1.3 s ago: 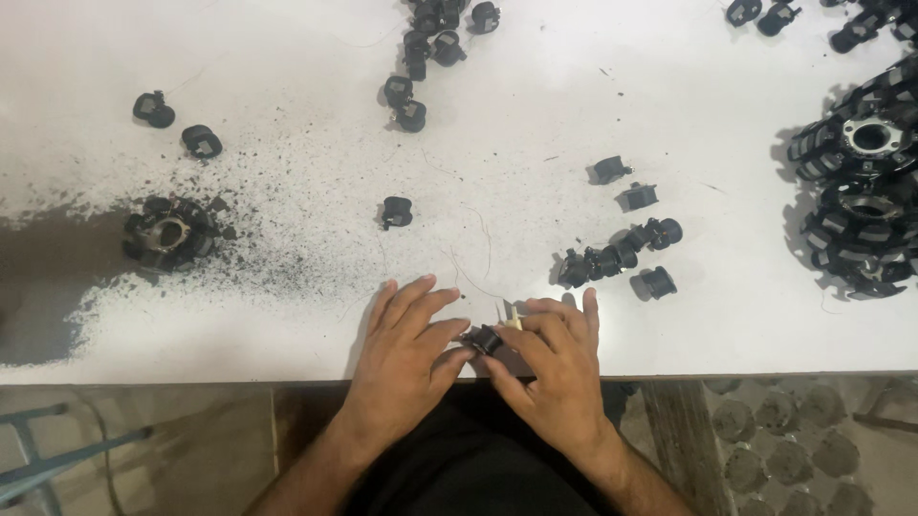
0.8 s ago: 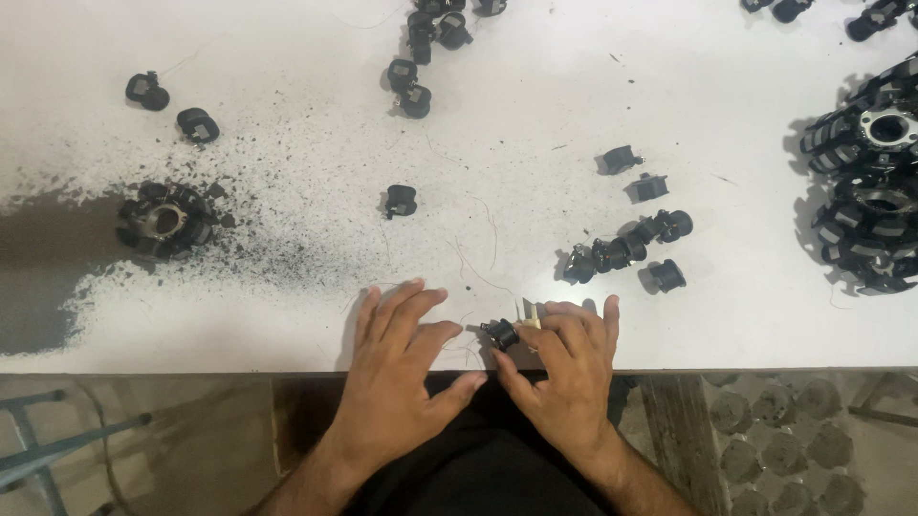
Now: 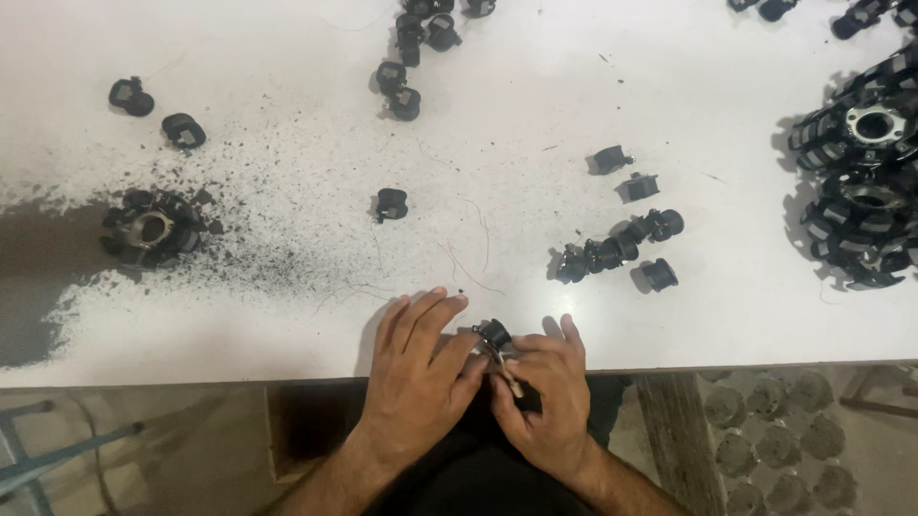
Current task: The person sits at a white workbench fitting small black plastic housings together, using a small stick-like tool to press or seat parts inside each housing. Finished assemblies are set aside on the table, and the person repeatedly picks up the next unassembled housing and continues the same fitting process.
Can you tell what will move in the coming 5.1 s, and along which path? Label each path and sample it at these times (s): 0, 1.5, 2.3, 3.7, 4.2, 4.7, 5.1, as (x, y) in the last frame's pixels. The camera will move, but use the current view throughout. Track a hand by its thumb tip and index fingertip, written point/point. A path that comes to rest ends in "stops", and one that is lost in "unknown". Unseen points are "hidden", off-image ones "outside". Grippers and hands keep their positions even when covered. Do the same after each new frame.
small cream-handled blade tool: (508, 377) (498, 375) (506, 309) (504, 320) (497, 384) (589, 317) (519, 319)
small black plastic housing: (492, 337) (485, 337) (483, 332) (478, 345) (483, 349) (581, 274) (581, 274)
small black plastic housing: (390, 204) (390, 204) (390, 204) (390, 204) (390, 204) (390, 204) (446, 295)
left hand: (482, 360)/(474, 338) (468, 355)/(471, 345) (465, 343)/(464, 332) (455, 358)/(444, 353) (464, 368)/(457, 362) (416, 275)/(405, 238) (436, 313)/(448, 272)
right hand: (500, 374)/(514, 365) (492, 374)/(496, 370) (482, 355)/(492, 315) (484, 369)/(490, 330) (490, 386)/(496, 377) (573, 323)/(594, 310) (514, 357)/(513, 329)

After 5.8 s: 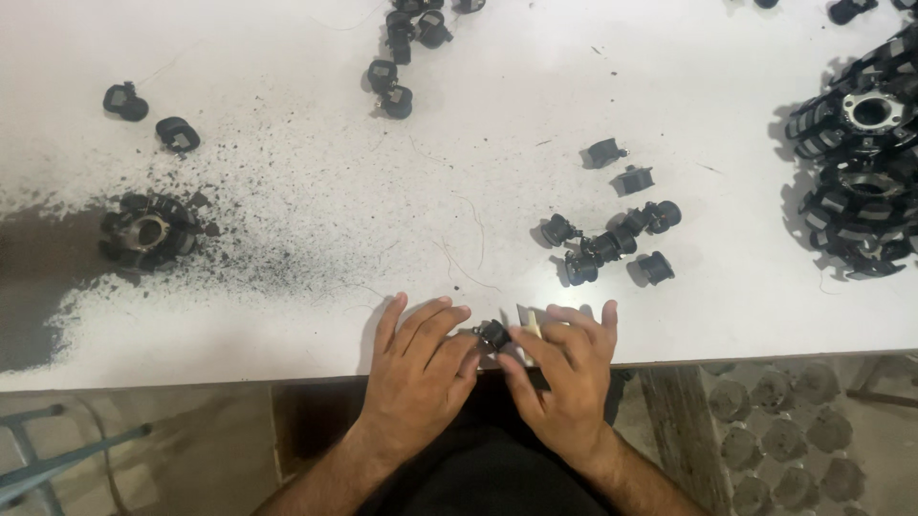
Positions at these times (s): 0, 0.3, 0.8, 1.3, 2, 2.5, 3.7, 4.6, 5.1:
small cream-handled blade tool: (528, 322) (514, 372) (504, 364) (495, 372) (536, 314) (507, 316) (505, 315) (569, 344) (686, 183)
small black plastic housing: (492, 335) (494, 336) (496, 338) (489, 337) (492, 336) (488, 345) (483, 347) (522, 330) hidden
bunch of black plastic housings: (618, 239) (618, 239) (618, 239) (618, 239) (618, 239) (618, 239) (618, 239) (618, 239) (644, 199)
left hand: (475, 359)/(471, 343) (478, 363)/(478, 349) (486, 361)/(484, 355) (475, 357)/(473, 353) (464, 351)/(459, 323) (468, 354)/(468, 344) (460, 358)/(457, 347) (506, 363)/(502, 333) (650, 235)/(653, 158)
right hand: (507, 358)/(514, 334) (505, 372)/(513, 365) (500, 375)/(509, 370) (498, 380)/(504, 377) (523, 351)/(525, 328) (487, 366)/(498, 330) (491, 373)/(497, 332) (564, 355)/(575, 348) (686, 205)/(699, 185)

